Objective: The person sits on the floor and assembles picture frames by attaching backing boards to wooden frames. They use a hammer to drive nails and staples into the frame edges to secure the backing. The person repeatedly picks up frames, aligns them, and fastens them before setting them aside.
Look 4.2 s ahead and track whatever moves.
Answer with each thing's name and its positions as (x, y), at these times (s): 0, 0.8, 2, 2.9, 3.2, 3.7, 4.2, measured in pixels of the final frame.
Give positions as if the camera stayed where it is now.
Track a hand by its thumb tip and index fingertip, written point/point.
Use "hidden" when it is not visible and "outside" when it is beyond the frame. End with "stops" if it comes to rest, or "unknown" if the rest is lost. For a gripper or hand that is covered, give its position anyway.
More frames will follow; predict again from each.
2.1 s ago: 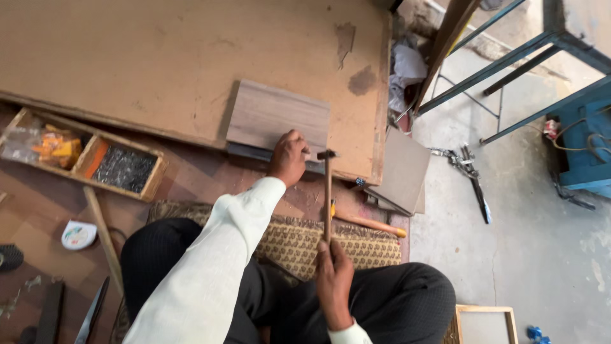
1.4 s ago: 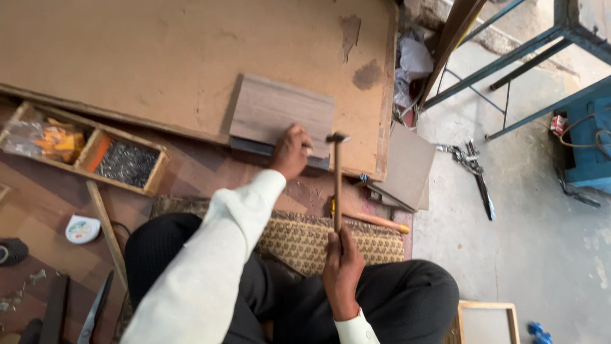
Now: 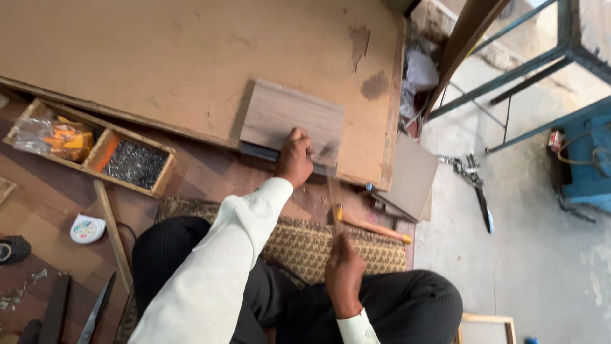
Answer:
wooden-handled hammer: (333, 196) (320, 196) (308, 187) (307, 187) (312, 189) stops
picture frame with wood-grain backing: (292, 121) (314, 136) stops
left hand: (302, 157)/(307, 155) (245, 144)/(250, 138) (146, 167)/(151, 160) (162, 143)/(160, 142) (259, 135)/(262, 134) (272, 143)/(274, 141) (275, 145)/(276, 143)
right hand: (338, 241)/(343, 231) (320, 234)/(324, 230) (311, 225)/(314, 218) (309, 224)/(314, 218) (312, 224)/(316, 218) (310, 228)/(312, 223) (309, 229)/(311, 226)

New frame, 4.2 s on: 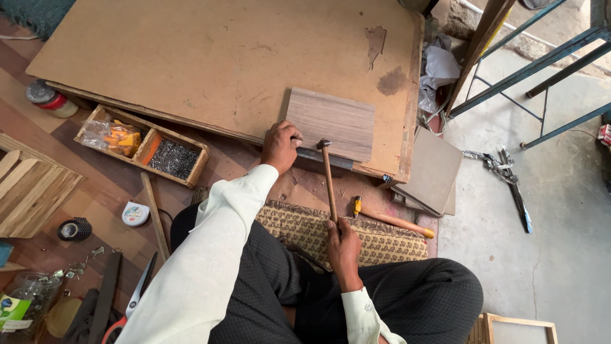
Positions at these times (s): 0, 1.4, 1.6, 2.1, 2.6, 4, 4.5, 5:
wooden-handled hammer: (330, 186) (329, 174) (324, 180) (381, 175) (367, 204) (363, 215) stops
picture frame with wood-grain backing: (329, 124) (329, 124) (328, 123) (327, 123) (315, 119) (316, 112) stops
left hand: (297, 142)/(298, 140) (291, 137)/(297, 129) (289, 137)/(297, 126) (290, 137)/(292, 124) (279, 121)/(262, 103) (183, 156)/(187, 148) (187, 153)/(189, 152) (180, 145)/(180, 141)
right hand: (329, 221)/(333, 219) (334, 214)/(338, 205) (331, 217)/(336, 209) (374, 206)/(368, 207) (369, 235)/(358, 233) (352, 225)/(349, 231) (351, 227)/(348, 230) (348, 228)/(344, 228)

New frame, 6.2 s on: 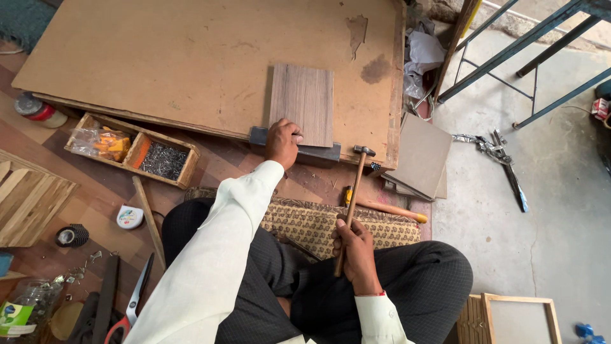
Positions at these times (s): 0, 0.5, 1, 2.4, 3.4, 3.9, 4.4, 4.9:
wooden-handled hammer: (352, 205) (355, 185) (331, 182) (332, 171) (354, 181) (352, 201) (351, 220) (378, 177)
picture frame with wood-grain backing: (302, 105) (302, 105) (307, 105) (302, 104) (310, 107) (325, 134) (322, 175) (303, 107)
left hand: (298, 137)/(299, 135) (301, 139)/(302, 137) (302, 140)/(305, 139) (298, 138)/(298, 136) (293, 138)/(285, 130) (314, 201)/(317, 179) (278, 148)/(285, 145) (306, 132)/(311, 137)
right hand: (339, 221)/(335, 219) (346, 221)/(343, 215) (337, 221)/(342, 212) (339, 214)/(345, 200) (350, 209)/(341, 207) (348, 185)/(345, 174) (396, 190)/(388, 186) (387, 179)/(384, 178)

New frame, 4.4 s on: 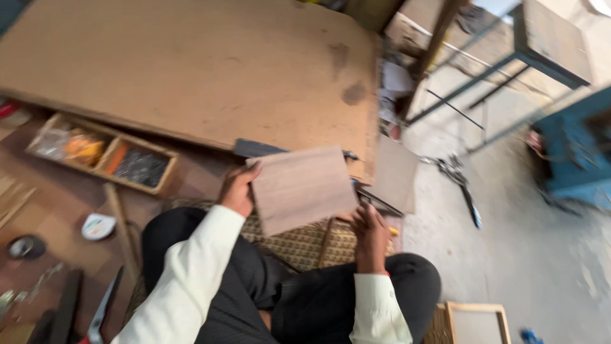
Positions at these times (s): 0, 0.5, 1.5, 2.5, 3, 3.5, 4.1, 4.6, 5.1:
wooden-handled hammer: (327, 234) (353, 193) (349, 191) (340, 191) stops
picture frame with wood-grain backing: (303, 189) (287, 121) (274, 128) (274, 128) (274, 128) (274, 128) (275, 129) (277, 131) (279, 135)
small metal hanger: hidden hidden hidden (296, 239) (299, 241) (295, 226) (296, 179) stops
left hand: (261, 161)/(267, 157) (289, 146)/(292, 151) (76, 261)/(66, 248) (293, 235)/(293, 233) (295, 235)/(298, 236) (292, 225)/(291, 222) (278, 172)/(274, 168) (285, 174)/(285, 167) (288, 177)/(289, 172)
right hand: (371, 206)/(363, 201) (362, 194)/(359, 193) (338, 211)/(337, 208) (303, 237)/(299, 234) (305, 233)/(300, 233) (296, 235)/(297, 223) (300, 183)/(296, 183) (299, 177)/(295, 177) (302, 178)/(300, 179)

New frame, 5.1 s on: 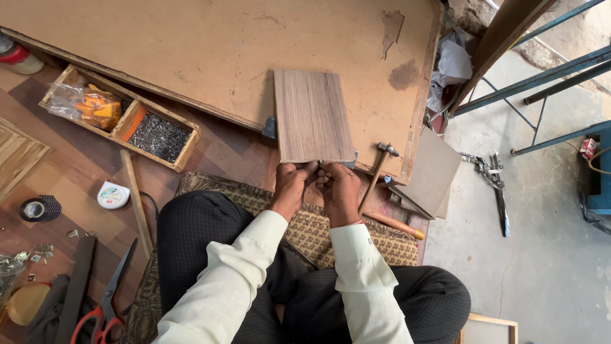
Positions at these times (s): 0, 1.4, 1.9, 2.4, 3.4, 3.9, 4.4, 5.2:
wooden-handled hammer: (371, 184) (371, 184) (371, 184) (371, 184) (364, 196) (305, 223) (333, 233) (363, 204)
picture frame with wood-grain backing: (312, 117) (314, 120) (315, 120) (315, 119) (314, 96) stops
small metal hanger: (320, 163) (318, 169) (321, 169) (320, 167) (311, 143) stops
left hand: (313, 162)/(315, 157) (311, 169)/(314, 165) (308, 170)/(312, 166) (309, 167)/(314, 166) (200, 108)/(193, 103) (169, 140)/(174, 135) (174, 133)/(175, 134) (310, 126)/(310, 129)
right hand: (328, 165)/(326, 164) (320, 170)/(316, 170) (319, 169)/(317, 169) (317, 168)/(314, 166) (343, 222)/(340, 222) (305, 231)/(290, 232) (331, 235)/(316, 239) (354, 212)/(349, 213)

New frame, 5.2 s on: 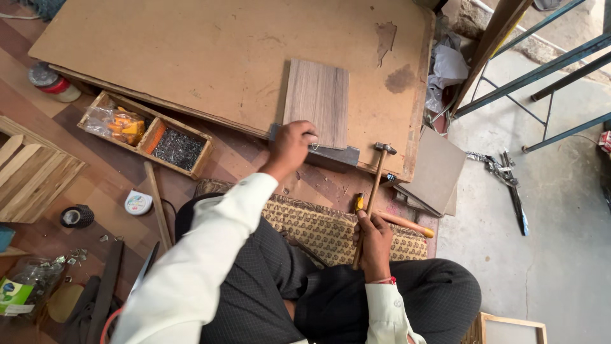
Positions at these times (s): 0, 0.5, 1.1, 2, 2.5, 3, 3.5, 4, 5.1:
wooden-handled hammer: (370, 204) (369, 203) (342, 188) (360, 177) (343, 176) (335, 186) (364, 189) (361, 183) (361, 183)
picture frame with wood-grain backing: (317, 103) (317, 103) (317, 103) (318, 103) (317, 103) (317, 102) (315, 104) (321, 173) (463, 342)
left hand: (314, 133)/(315, 135) (310, 139)/(311, 138) (313, 142)/(315, 140) (307, 135)/(308, 132) (308, 136)/(306, 134) (303, 136)/(306, 134) (309, 148)/(312, 146) (313, 224)/(317, 221) (267, 183)/(263, 181)
right hand: (362, 213)/(357, 215) (360, 218)/(353, 218) (344, 225)/(348, 217) (351, 218)/(356, 207) (349, 221)/(354, 210) (342, 221)/(347, 214) (358, 213)/(349, 213) (354, 199)/(343, 193) (459, 312)/(472, 317)

